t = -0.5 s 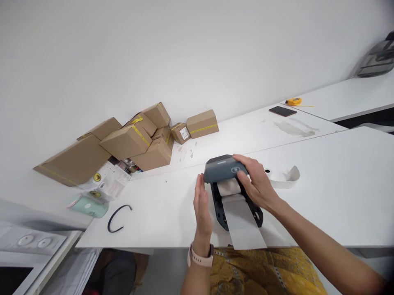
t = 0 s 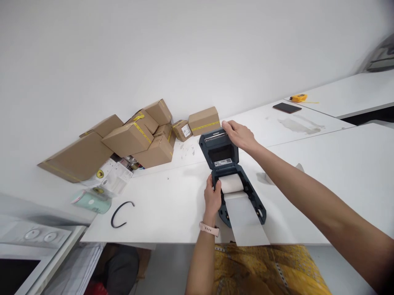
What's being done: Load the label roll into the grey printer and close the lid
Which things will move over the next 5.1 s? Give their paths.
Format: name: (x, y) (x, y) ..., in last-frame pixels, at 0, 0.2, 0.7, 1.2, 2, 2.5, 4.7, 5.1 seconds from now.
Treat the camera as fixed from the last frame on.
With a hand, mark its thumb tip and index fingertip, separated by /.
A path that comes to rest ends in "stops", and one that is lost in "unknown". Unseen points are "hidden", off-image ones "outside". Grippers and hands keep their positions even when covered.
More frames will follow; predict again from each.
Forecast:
large white label roll: (231, 184) (231, 184) (229, 186) (229, 185) (275, 174) (256, 173) stops
small white label roll: (271, 173) (271, 173) (271, 173) (271, 173) hidden hidden (229, 182) (231, 183)
right hand: (222, 121)/(223, 129) (222, 118)/(223, 125) (231, 191)/(219, 177) (232, 195)/(222, 183) (278, 183)/(261, 165) (261, 182)/(250, 168) (222, 184)/(221, 179) (228, 187)/(227, 185)

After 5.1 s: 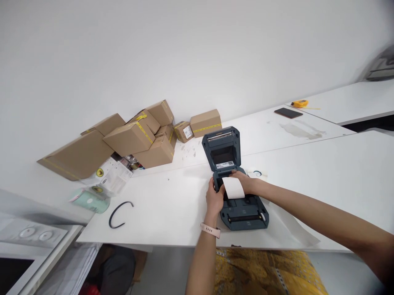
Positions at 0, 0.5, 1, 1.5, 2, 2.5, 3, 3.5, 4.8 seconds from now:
grey label printer: (236, 186) (235, 185) (235, 185) (236, 186) (238, 192) (237, 194) (238, 195) (238, 196) (239, 199)
left hand: (223, 184)/(214, 176) (225, 186)/(212, 179) (241, 219)/(218, 204) (242, 221)/(219, 207) (244, 223)/(220, 207) (246, 228)/(222, 207) (228, 213)/(222, 204) (228, 212)/(224, 205) (264, 248)/(267, 271)
right hand: (229, 190)/(228, 187) (250, 222)/(233, 218) (259, 251)/(245, 234) (238, 126)/(232, 122) (259, 202)/(249, 191) (261, 218)/(250, 210) (258, 209)/(259, 195) (257, 210)/(258, 195) (261, 221)/(255, 214)

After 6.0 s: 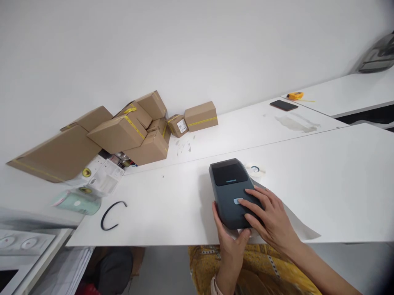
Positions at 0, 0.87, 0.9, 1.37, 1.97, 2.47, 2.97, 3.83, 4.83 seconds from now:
grey label printer: (235, 194) (235, 194) (235, 194) (237, 191) (235, 185) stops
small white label roll: hidden hidden hidden (234, 190) (234, 190) (231, 186) (235, 186) (271, 176) (271, 176)
left hand: (246, 226)/(215, 203) (242, 224)/(213, 204) (240, 225)/(213, 204) (204, 196)/(201, 180) (220, 178)/(212, 174) (214, 180)/(207, 169) stops
right hand: (247, 211)/(240, 201) (246, 216)/(244, 199) (248, 217)/(246, 197) (246, 172)/(235, 158) (229, 117)/(227, 119) (230, 186)/(229, 185) (231, 191)/(227, 185) (272, 175)/(263, 163) unknown

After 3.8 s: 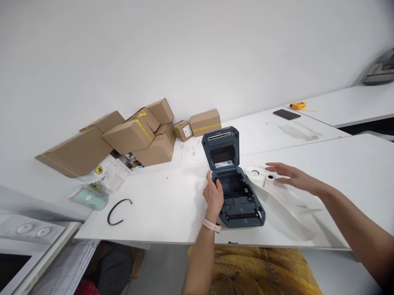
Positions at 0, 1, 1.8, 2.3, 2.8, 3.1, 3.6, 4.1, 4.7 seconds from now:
grey label printer: (235, 184) (234, 185) (233, 186) (234, 185) (234, 185) (233, 185) (235, 189) stops
large white label roll: (255, 175) hidden (230, 185) (230, 186) (231, 186) (230, 185) hidden hidden hidden
left hand: (216, 180)/(210, 171) (217, 180)/(209, 172) (216, 179)/(204, 171) (218, 181)/(208, 174) (217, 180)/(211, 178) (219, 183)/(212, 180) (204, 205)/(209, 199) (233, 237)/(237, 238) (226, 204)/(217, 195)

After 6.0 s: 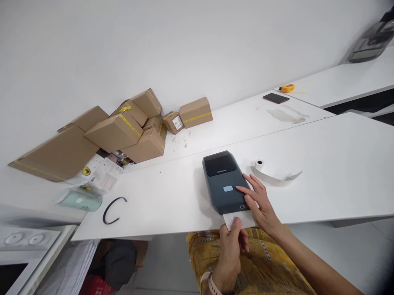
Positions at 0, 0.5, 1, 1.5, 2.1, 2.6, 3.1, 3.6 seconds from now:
grey label printer: (225, 182) (225, 182) (225, 182) (224, 183) (225, 183) (225, 180) (224, 173) (224, 174)
right hand: (247, 197)/(236, 188) (247, 197)/(236, 188) (235, 198)/(227, 190) (231, 197)/(226, 190) (238, 204)/(242, 178) (245, 198)/(243, 174) (222, 135)/(217, 131) (210, 114)/(213, 113)

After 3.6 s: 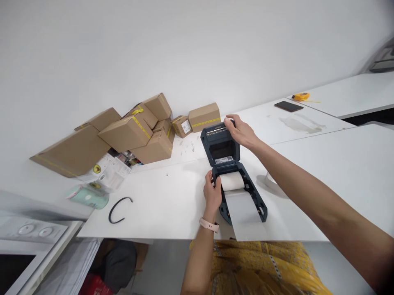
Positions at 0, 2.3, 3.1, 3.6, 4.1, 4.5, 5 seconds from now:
large white label roll: (231, 181) (299, 168) (269, 173) stops
small white label roll: (270, 179) (270, 179) (270, 179) (253, 174) (266, 176) (247, 195) (232, 185)
right hand: (224, 119)/(226, 118) (299, 170)/(292, 157) (276, 175)/(267, 158) (254, 175)/(250, 175) (266, 181)/(260, 175) (252, 205)/(246, 200) (231, 186)/(233, 186)

